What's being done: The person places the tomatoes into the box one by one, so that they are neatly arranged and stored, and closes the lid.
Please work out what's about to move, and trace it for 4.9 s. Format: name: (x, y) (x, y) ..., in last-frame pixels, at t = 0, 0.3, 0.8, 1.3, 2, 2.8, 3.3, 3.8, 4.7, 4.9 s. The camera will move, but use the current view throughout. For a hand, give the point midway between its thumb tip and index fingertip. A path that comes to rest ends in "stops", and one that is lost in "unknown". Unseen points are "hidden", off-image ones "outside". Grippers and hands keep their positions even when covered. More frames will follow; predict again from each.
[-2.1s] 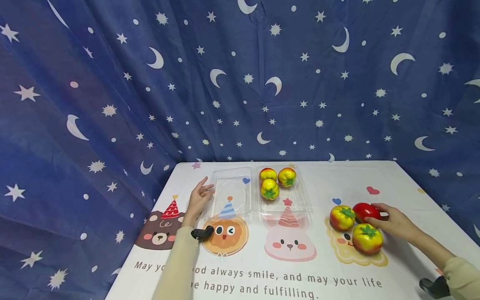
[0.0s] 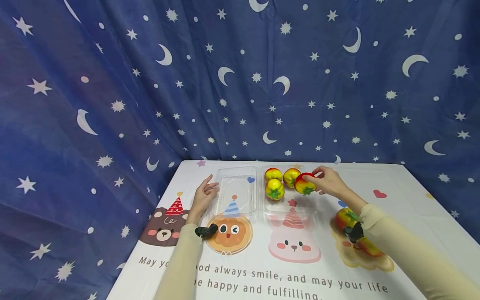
red and yellow tomato: (305, 183) (299, 187) stops
yellow-red tomato with green stem: (370, 247) (370, 247) (370, 247) (370, 247) (370, 247) (370, 247) (370, 247) (376, 244) (372, 239) (367, 232)
right hand: (308, 177) (301, 180) (297, 184) (296, 185) (302, 181) (358, 205) (371, 219) (370, 231) (371, 229) (368, 223)

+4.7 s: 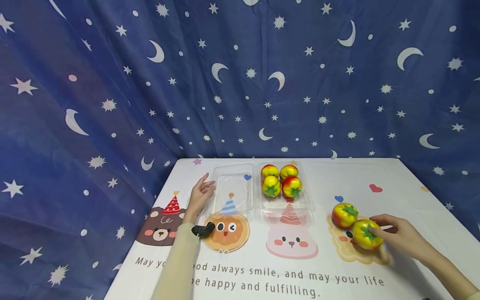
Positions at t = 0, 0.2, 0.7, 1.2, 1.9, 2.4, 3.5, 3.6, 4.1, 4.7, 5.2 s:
yellow-red tomato with green stem: (367, 234) (362, 228) (343, 210) (322, 194) (287, 189) (278, 196) (274, 200) stops
right hand: (367, 224) (364, 218) (346, 202) (327, 188) (290, 184) (281, 192) (276, 197) (277, 197) (287, 193) (329, 193) (343, 205)

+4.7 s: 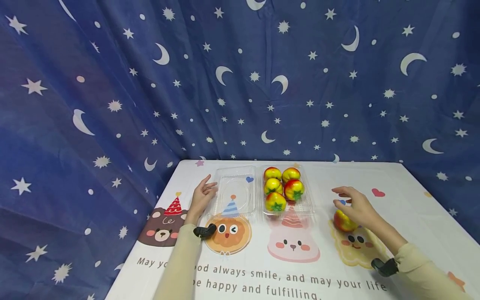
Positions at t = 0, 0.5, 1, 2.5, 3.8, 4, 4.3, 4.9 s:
yellow-red tomato with green stem: (345, 220) (347, 219) (347, 221) (331, 199) (300, 200) (299, 203) stops
right hand: (331, 196) (346, 208) (347, 215) (334, 196) (303, 196) (301, 198) stops

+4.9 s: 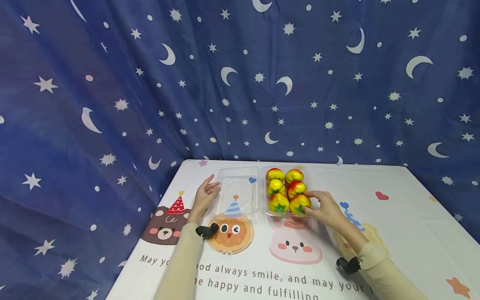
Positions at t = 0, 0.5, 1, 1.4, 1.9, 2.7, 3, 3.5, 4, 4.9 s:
clear plastic box with hinged lid: (239, 191) (239, 191) (239, 191) (239, 191) (239, 191) (238, 191) (238, 188) (237, 186) (239, 181) (244, 176)
left hand: (216, 181) (216, 181) (217, 182) (217, 182) (218, 182) (217, 178) (217, 175) (217, 169) (219, 160) (228, 152)
right hand: (303, 201) (304, 200) (302, 202) (307, 195) (313, 189) (318, 189) (319, 189) (317, 189) (319, 191) (318, 193)

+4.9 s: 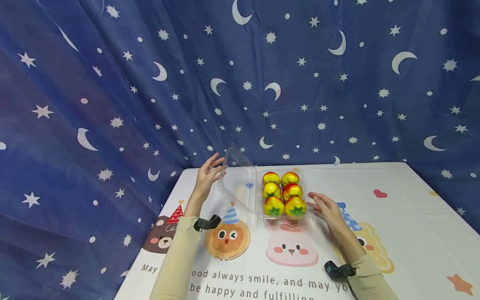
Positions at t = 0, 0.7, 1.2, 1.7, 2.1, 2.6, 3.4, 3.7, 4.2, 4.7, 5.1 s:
clear plastic box with hinged lid: (237, 182) (241, 179) (244, 179) (246, 179) (246, 179) (247, 178) (250, 177) (250, 176) (254, 177) (258, 178) (263, 177)
left hand: (219, 159) (224, 157) (228, 155) (232, 156) (232, 157) (233, 158) (239, 157) (240, 158) (244, 159) (248, 161) (250, 163)

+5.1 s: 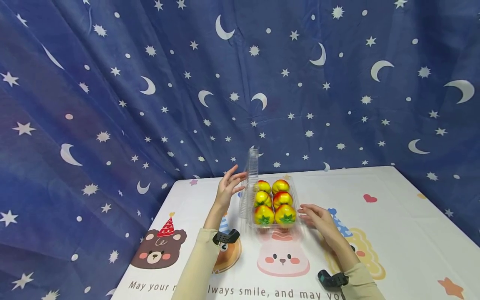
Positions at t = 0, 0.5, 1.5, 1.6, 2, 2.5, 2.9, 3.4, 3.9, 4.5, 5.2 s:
clear plastic box with hinged lid: (251, 185) (258, 185) (266, 187) (267, 187) (269, 189) (271, 193) (273, 196) (273, 198) (273, 198) (272, 193) (269, 188)
left hand: (238, 171) (242, 173) (248, 176) (248, 176) (253, 178) (256, 180) (260, 182) (263, 184) (264, 184) (263, 182) (268, 184)

